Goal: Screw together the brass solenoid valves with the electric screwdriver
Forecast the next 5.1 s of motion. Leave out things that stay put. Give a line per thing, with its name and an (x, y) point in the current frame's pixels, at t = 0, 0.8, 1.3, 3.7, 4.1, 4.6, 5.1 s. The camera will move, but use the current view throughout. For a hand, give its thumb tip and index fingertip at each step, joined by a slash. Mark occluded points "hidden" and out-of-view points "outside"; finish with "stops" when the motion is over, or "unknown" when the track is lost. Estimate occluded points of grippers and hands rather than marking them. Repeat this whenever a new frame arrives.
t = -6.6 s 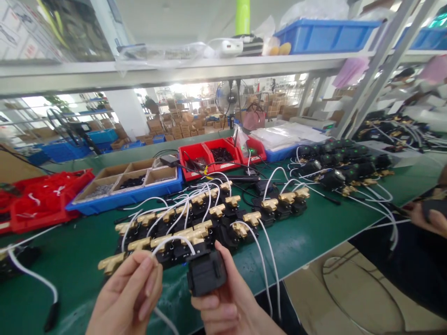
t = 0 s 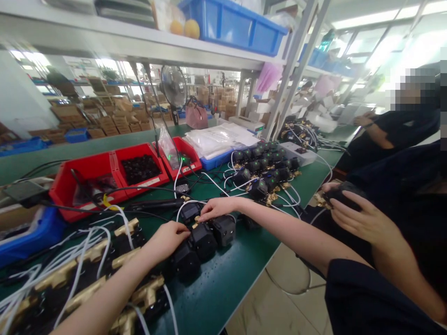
black and brass solenoid valve with white cable: hidden (248, 214) (238, 209) (254, 219) (254, 219) (254, 219) hidden
black and brass solenoid valve with white cable: (224, 229) (222, 227) (220, 227) (238, 230) (238, 230) (238, 230) hidden
black and brass solenoid valve with white cable: hidden hidden hidden (127, 330) (136, 318) outside (144, 323)
black and brass solenoid valve with white cable: (152, 298) (152, 298) (152, 298) (152, 298) (152, 298) (152, 300) (173, 283)
left hand: (189, 231)/(190, 239) (215, 232)/(219, 212) (214, 232)/(216, 215) outside (136, 321)/(146, 294) outside/(134, 314) (140, 293)/(148, 281)

